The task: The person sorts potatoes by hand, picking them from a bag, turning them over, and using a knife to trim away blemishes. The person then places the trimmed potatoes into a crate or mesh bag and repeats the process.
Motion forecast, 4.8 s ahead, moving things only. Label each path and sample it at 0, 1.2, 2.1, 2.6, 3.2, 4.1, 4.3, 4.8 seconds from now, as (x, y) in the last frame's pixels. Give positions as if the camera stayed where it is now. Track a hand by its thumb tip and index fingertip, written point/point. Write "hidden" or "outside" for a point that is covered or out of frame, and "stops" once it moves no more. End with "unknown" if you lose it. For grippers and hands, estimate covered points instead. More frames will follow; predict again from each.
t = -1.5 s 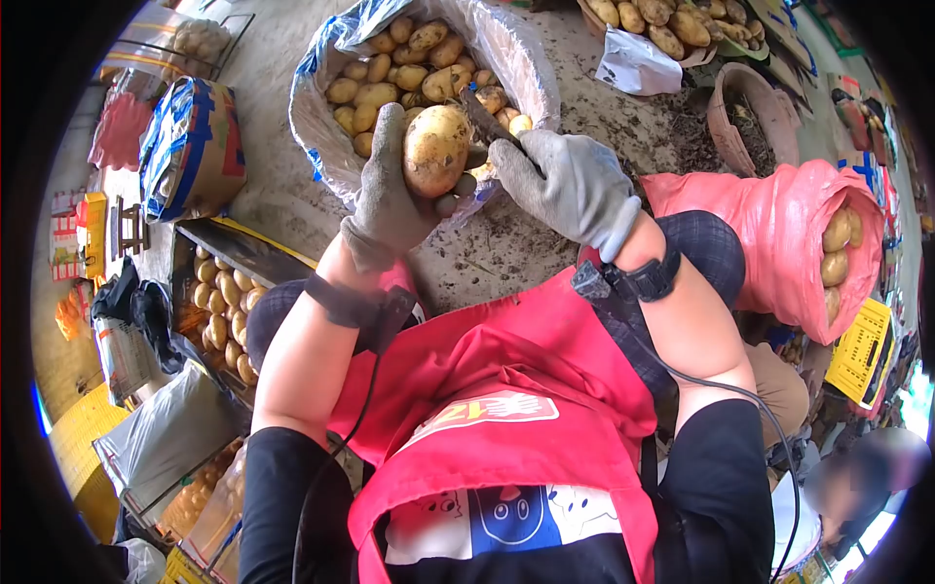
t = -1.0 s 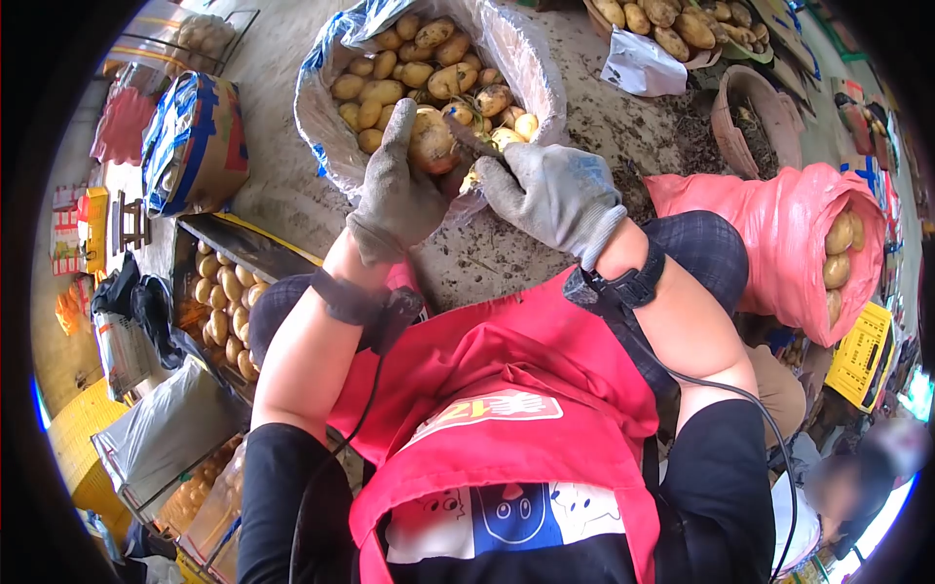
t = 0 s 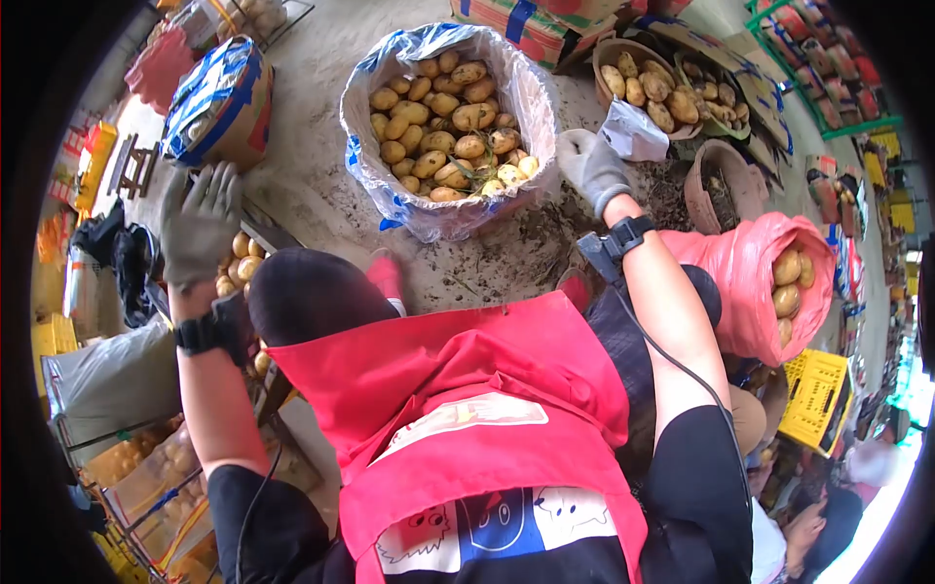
smooth oval yellow potato: hidden (514, 142) (527, 179) (517, 176) (117, 490) hidden hidden hidden
left hand: (188, 180)/(214, 164) (489, 137)/(508, 140) (533, 215)/(539, 148) (528, 212)/(524, 145) (122, 533)/(102, 410) (136, 197)/(183, 122) (229, 56)/(282, 13) (306, 77)/(344, 67)
right hand: (561, 143)/(565, 136) (520, 172)/(521, 108) (558, 188)/(567, 172) (559, 195)/(561, 191) (516, 217)/(502, 211) (562, 177)/(566, 159) (505, 129)/(521, 114) (462, 85)/(464, 58)

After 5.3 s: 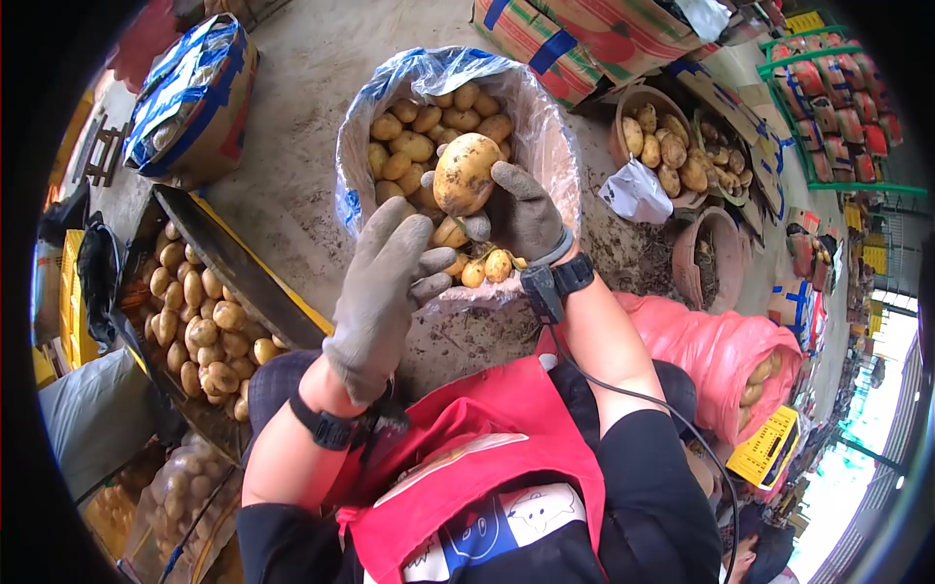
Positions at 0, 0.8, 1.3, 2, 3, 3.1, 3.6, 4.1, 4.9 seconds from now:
small dark knife: hidden hidden hidden hidden (520, 224) (513, 233) (569, 218) hidden hidden
large potato with dark blemishes: (466, 174) (509, 300) (505, 220) (544, 298) (487, 344) (481, 330) (446, 274) (373, 212) (513, 376)
long yellow potato: (483, 164) (483, 164) (483, 164) (483, 164) (483, 164) (483, 164) (483, 164) (483, 164) (574, 255)
left hand: (409, 216)/(417, 202) (518, 302)/(525, 244) (518, 218)/(491, 194) (542, 279)/(575, 264) (504, 369)/(499, 306) (499, 357)/(491, 287) (426, 240)/(473, 240) (402, 216)/(377, 163) (532, 320)/(553, 300)
right hand: (499, 157)/(452, 155) (646, 212)/(639, 210) (584, 273)/(588, 276) (666, 227)/(653, 228) (565, 364)/(573, 363) (557, 368)/(565, 367) (602, 277)/(602, 275) (492, 168)/(512, 147) (644, 321)/(583, 220)

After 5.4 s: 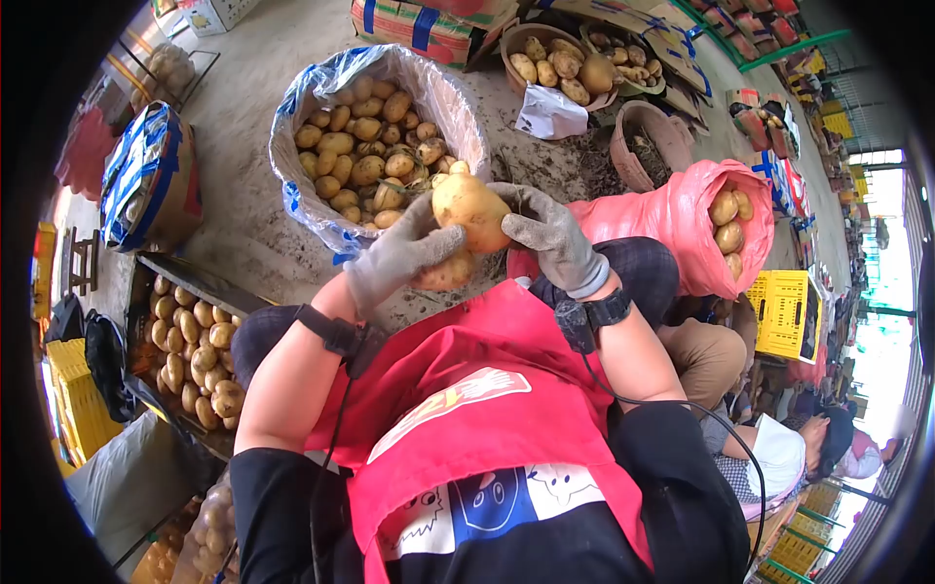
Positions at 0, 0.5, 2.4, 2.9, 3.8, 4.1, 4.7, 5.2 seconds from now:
plump yellow potato: hidden hidden hidden (340, 137) (357, 142) (409, 128) hidden hidden
small round potato: hidden hidden hidden hidden hidden (388, 145) outside hidden
left hand: (458, 226)/(461, 200) (459, 253)/(442, 213) (172, 329)/(186, 302) (346, 159)/(330, 146) (364, 132)/(356, 131) (395, 130)/(408, 108) unknown
right hand: (504, 219)/(486, 192) (446, 227)/(464, 185) (477, 235)/(477, 224) (488, 188)/(493, 179) (486, 182)/(487, 165) (484, 198)/(487, 182) (482, 250)/(483, 230) (450, 280)/(452, 253)

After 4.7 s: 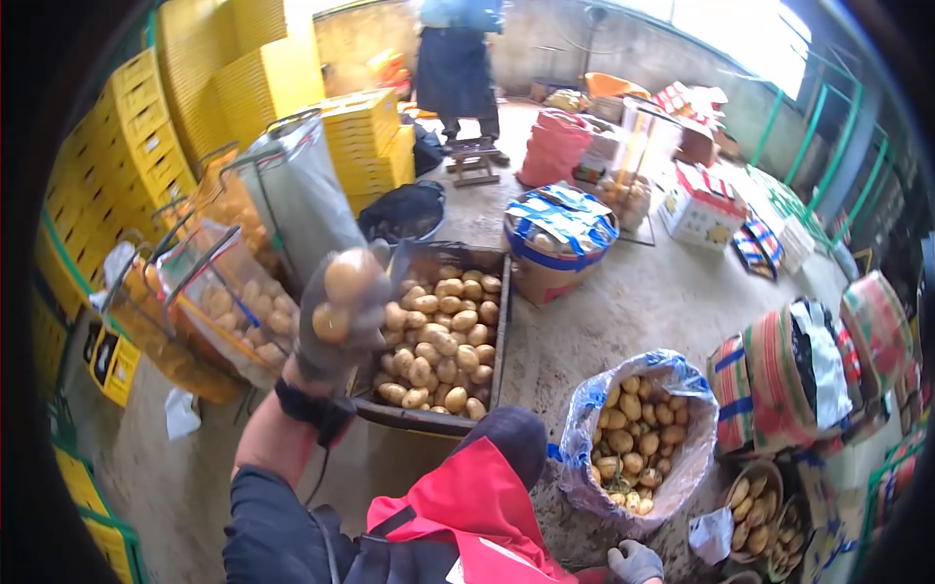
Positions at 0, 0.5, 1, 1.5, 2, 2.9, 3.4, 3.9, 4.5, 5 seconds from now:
pale oval potato: hidden hidden hidden hidden hidden (678, 415) (706, 444) (670, 473) (624, 541) (590, 403)
oblong golden potato: hidden hidden hidden hidden hidden hidden (711, 467) (679, 512) (664, 518) (696, 523)
left hand: (336, 251)/(381, 245) (318, 183)/(355, 172) (620, 410)/(639, 425) (656, 421)/(647, 425) (689, 407)/(670, 408) (684, 414)/(672, 412) (706, 438)/(705, 453) (665, 479)/(679, 477) (652, 529)/(663, 507) (611, 395)/(619, 387)
right hand: (614, 549)/(623, 543) (602, 541)/(614, 534) (638, 535)/(642, 527) (660, 532)/(664, 526) (684, 515)/(687, 509) (677, 514)/(681, 509) (699, 500)/(699, 497) (671, 524)/(690, 501) (673, 528)/(671, 511) (706, 532)/(698, 509)

